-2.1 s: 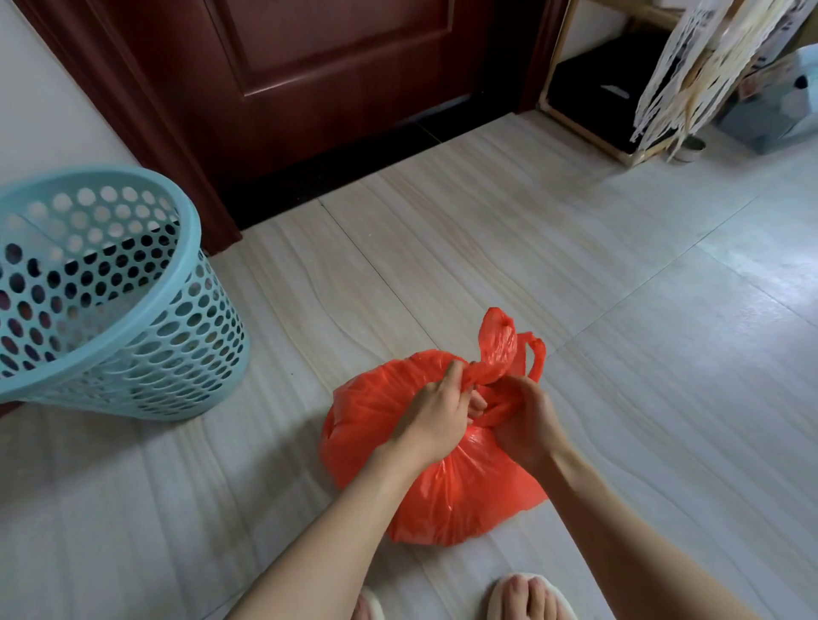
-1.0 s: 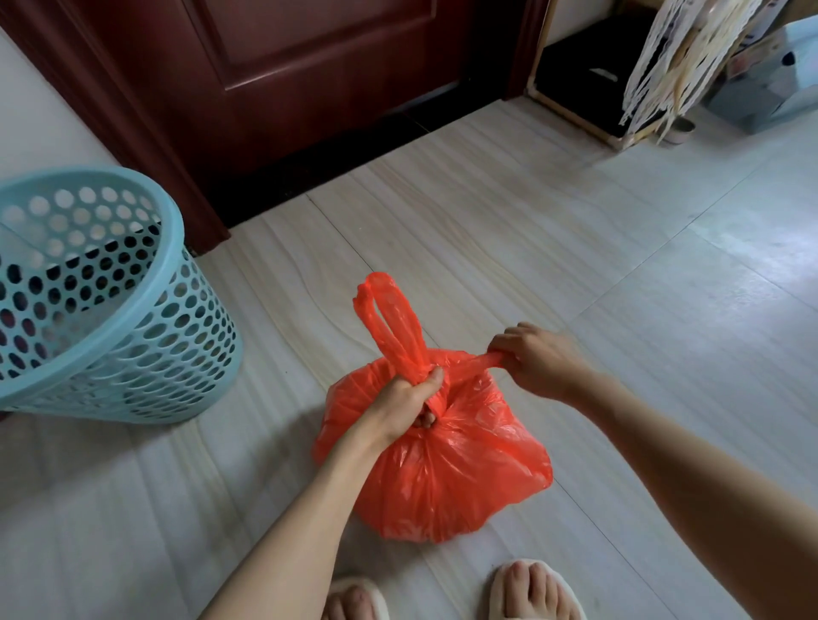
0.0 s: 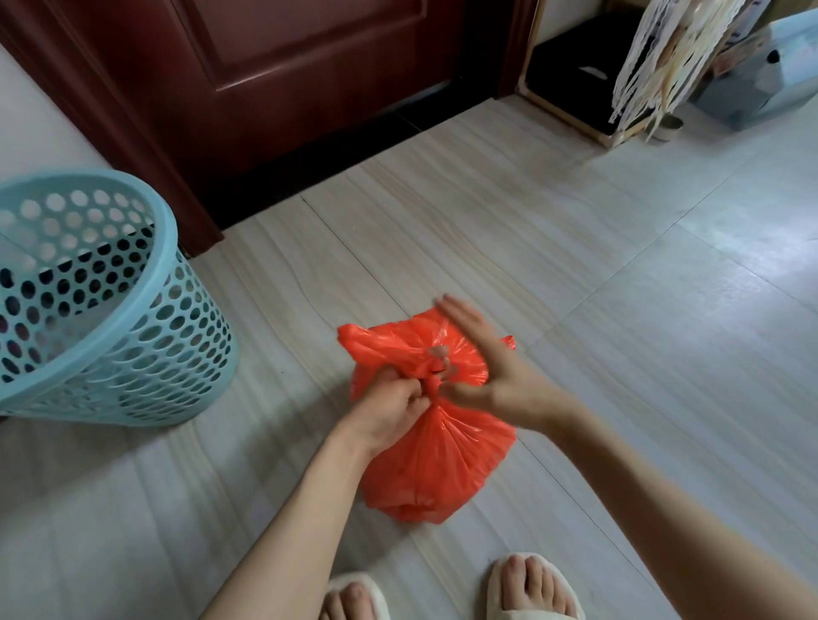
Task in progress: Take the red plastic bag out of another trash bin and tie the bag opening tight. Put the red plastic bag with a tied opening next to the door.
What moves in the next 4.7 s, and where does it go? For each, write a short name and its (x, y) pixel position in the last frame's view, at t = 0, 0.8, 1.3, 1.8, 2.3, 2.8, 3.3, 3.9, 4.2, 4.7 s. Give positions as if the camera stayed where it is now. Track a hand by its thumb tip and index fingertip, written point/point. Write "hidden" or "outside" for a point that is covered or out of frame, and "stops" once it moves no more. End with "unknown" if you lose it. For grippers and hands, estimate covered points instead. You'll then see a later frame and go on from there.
red plastic trash bag: (432, 424) (422, 419) (420, 419) (432, 416) (419, 408) outside hidden hidden hidden hidden
left hand: (424, 390)/(447, 359) (452, 377)/(431, 343) (423, 383)/(421, 352) (416, 399)/(411, 392) (375, 404)/(384, 405) outside unknown
right hand: (435, 387)/(428, 305) (483, 338)/(471, 330) (472, 333)/(466, 331) (529, 338)/(519, 339) (495, 363)/(489, 359) outside unknown

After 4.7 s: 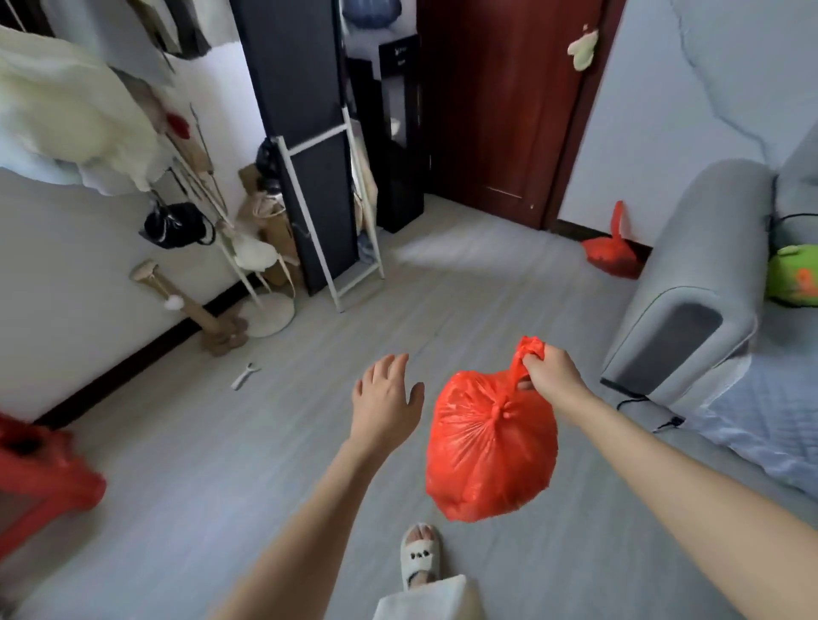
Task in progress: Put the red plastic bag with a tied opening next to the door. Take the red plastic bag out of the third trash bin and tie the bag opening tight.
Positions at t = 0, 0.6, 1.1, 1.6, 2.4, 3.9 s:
red plastic trash bag: (491, 441) (512, 220) (553, 156) (584, 132) (581, 190) hidden
left hand: (419, 379)/(403, 349) (481, 172)/(482, 164) (527, 103)/(532, 96) (590, 86)/(601, 75) (602, 138)/(620, 124) (567, 298)/(580, 319)
right hand: (524, 353)/(512, 347) (536, 178)/(528, 173) (583, 128)/(582, 127) (602, 131)/(602, 122) (593, 187)/(595, 191) (505, 310)/(509, 328)

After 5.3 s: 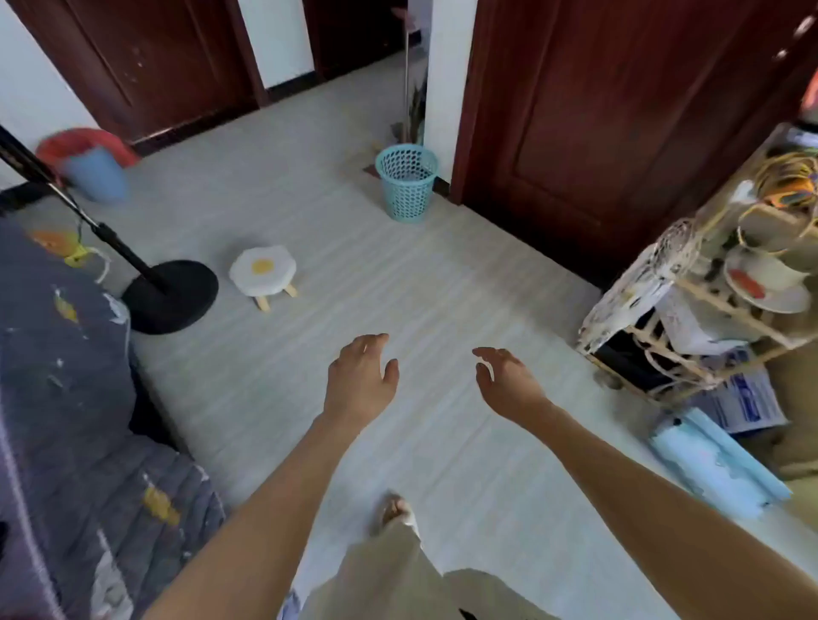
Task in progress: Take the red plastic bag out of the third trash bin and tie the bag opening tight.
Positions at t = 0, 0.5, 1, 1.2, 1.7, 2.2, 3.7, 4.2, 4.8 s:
red plastic trash bag: (84, 144) (84, 144) (84, 144) (84, 144) (84, 144) (84, 144) (73, 151) (71, 151) (61, 152)
left hand: (389, 360)/(381, 333) (340, 138)/(332, 128) (242, 62)/(234, 60) (197, 34)/(191, 34) (95, 20)/(90, 22) outside (68, 127)/(70, 128) (60, 136)/(60, 134) (40, 148)/(33, 145)
right hand: (480, 366)/(475, 351) (393, 134)/(389, 133) (288, 58)/(283, 62) (242, 30)/(240, 36) (138, 14)/(138, 22) (41, 12)/(43, 21) (83, 126)/(84, 128) (92, 134)/(96, 131) (92, 140)/(98, 139)

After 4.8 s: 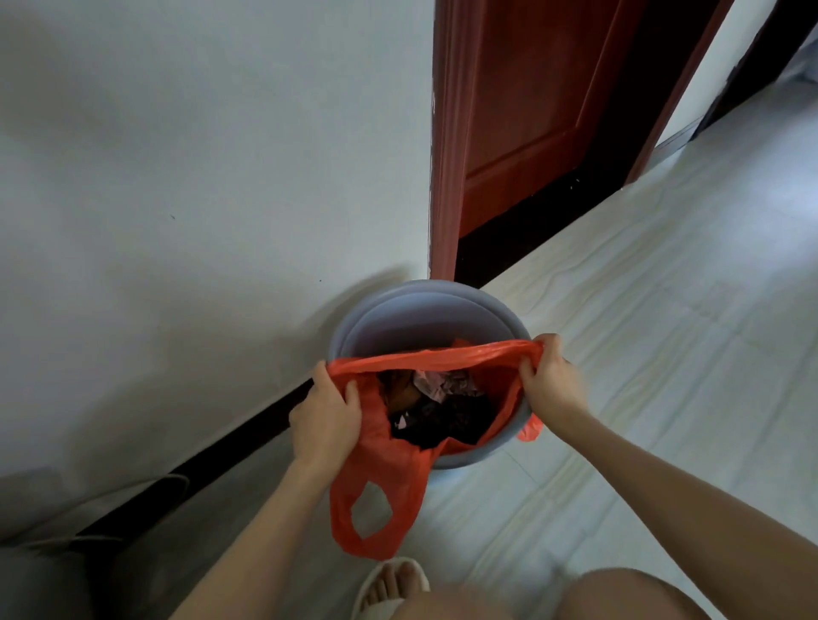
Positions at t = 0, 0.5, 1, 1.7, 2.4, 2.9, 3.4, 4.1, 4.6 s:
red plastic trash bag: (428, 407) (404, 386) (412, 378) (685, 260) (787, 516) (817, 547) outside (735, 483) (701, 483)
left hand: (350, 381)/(320, 362) (382, 390)/(319, 325) (342, 402)/(351, 412) (577, 150)/(630, 122) (737, 293)/(720, 282) (790, 353)/outside outside (770, 407)/(713, 314) (626, 329)/(629, 339)
right hand: (527, 356)/(533, 346) (473, 377)/(490, 359) (466, 309)/(459, 321) outside outside outside outside outside outside

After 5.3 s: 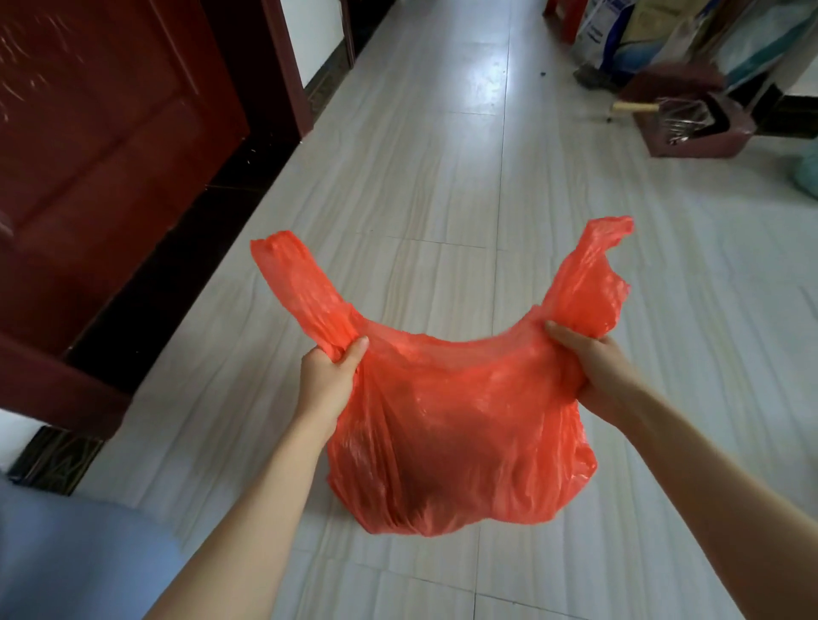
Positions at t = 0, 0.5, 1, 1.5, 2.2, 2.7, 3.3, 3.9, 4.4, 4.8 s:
red plastic trash bag: (458, 432) (462, 442) (464, 432) (446, 450) (458, 476) (467, 479) (465, 485) (450, 460) (443, 469) (451, 466)
left hand: (361, 335)/(362, 341) (336, 317)/(370, 351) (396, 357)/(406, 348) (418, 346)/(412, 367) (424, 362)/(434, 370) (410, 362)/(414, 357) (465, 384)/(456, 389) (432, 401)/(440, 390) (433, 403)/(437, 376) (482, 416)/(468, 372)
right hand: (539, 324)/(540, 321) (541, 390)/(533, 395) (554, 369)/(556, 367) (486, 372)/(473, 383) (511, 393)/(498, 391) (494, 382)/(501, 381) (462, 378)/(455, 384) (462, 382)/(446, 376) (455, 405)/(459, 426) (477, 388)/(464, 397)

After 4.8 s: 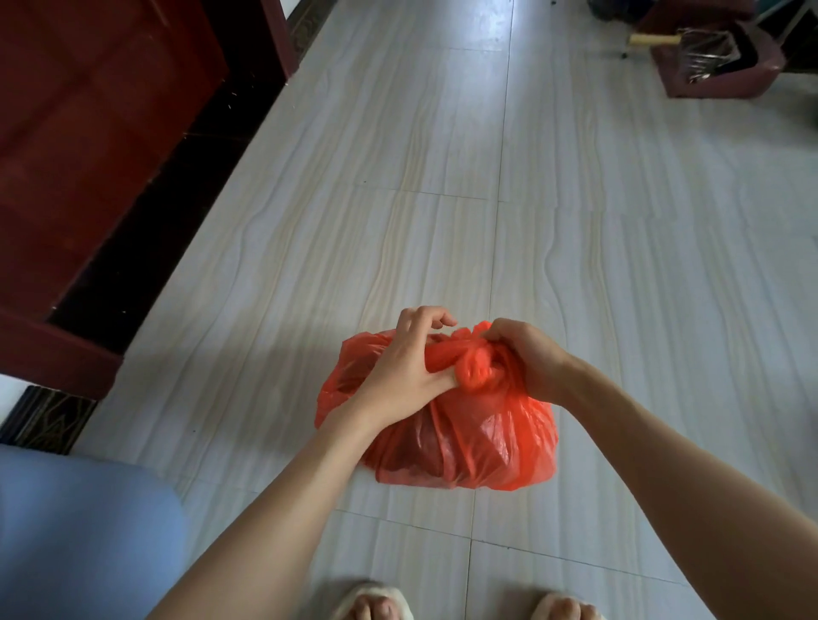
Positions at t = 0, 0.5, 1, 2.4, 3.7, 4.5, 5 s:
red plastic trash bag: (447, 419) (457, 421) (467, 424) (480, 402) (447, 419) (451, 425) (437, 400)
left hand: (480, 369)/(466, 324) (410, 337)/(424, 318) (452, 352)/(446, 346) (434, 360)/(425, 364) (485, 337)/(464, 348) (428, 322)/(464, 335) (394, 315)/(431, 321)
right hand: (475, 342)/(461, 351) (458, 333)/(448, 336) (469, 339)/(460, 344) (538, 350)/(517, 338) (538, 281)/(554, 264) (540, 279)/(538, 259) (554, 383)/(546, 381)

